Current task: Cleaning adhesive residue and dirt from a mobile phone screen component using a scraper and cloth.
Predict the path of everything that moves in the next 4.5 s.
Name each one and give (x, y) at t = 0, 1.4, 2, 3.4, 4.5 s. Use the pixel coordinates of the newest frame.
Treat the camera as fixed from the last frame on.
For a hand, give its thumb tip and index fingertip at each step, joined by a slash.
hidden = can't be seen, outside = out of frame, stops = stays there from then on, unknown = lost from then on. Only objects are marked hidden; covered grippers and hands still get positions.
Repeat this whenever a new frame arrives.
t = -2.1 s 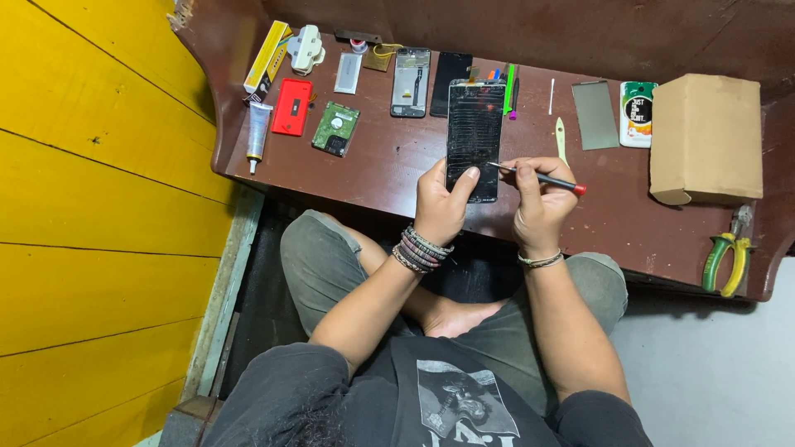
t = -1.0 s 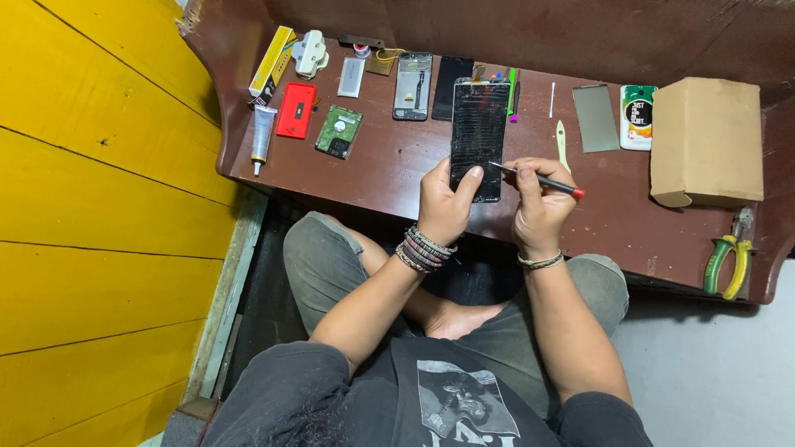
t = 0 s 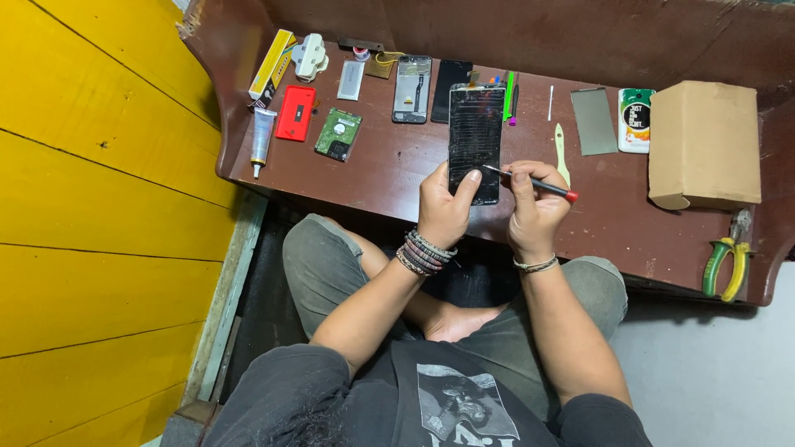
black phone screen panel: (476, 145) (475, 141) (474, 145) (492, 142) (473, 122)
thin scraper tool with red cap: (532, 181) (528, 183) (522, 183) (504, 174) (545, 173)
left hand: (474, 165)/(479, 168) (473, 164)/(478, 170) (473, 164)/(479, 168) (479, 189)/(489, 162) (467, 169)/(477, 148)
right hand: (517, 166)/(516, 173) (511, 167)/(511, 175) (509, 168)/(508, 173) (500, 168)/(498, 166) (540, 157)/(524, 175)

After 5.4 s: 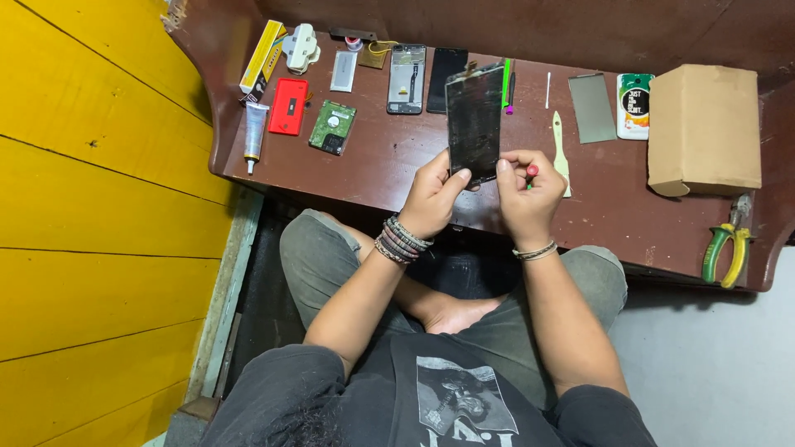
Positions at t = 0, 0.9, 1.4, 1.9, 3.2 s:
black phone screen panel: (473, 127) (480, 130) (472, 130) (476, 131) (457, 137)
thin scraper tool with red cap: (528, 173) (516, 170) (512, 170) (511, 166) (512, 156)

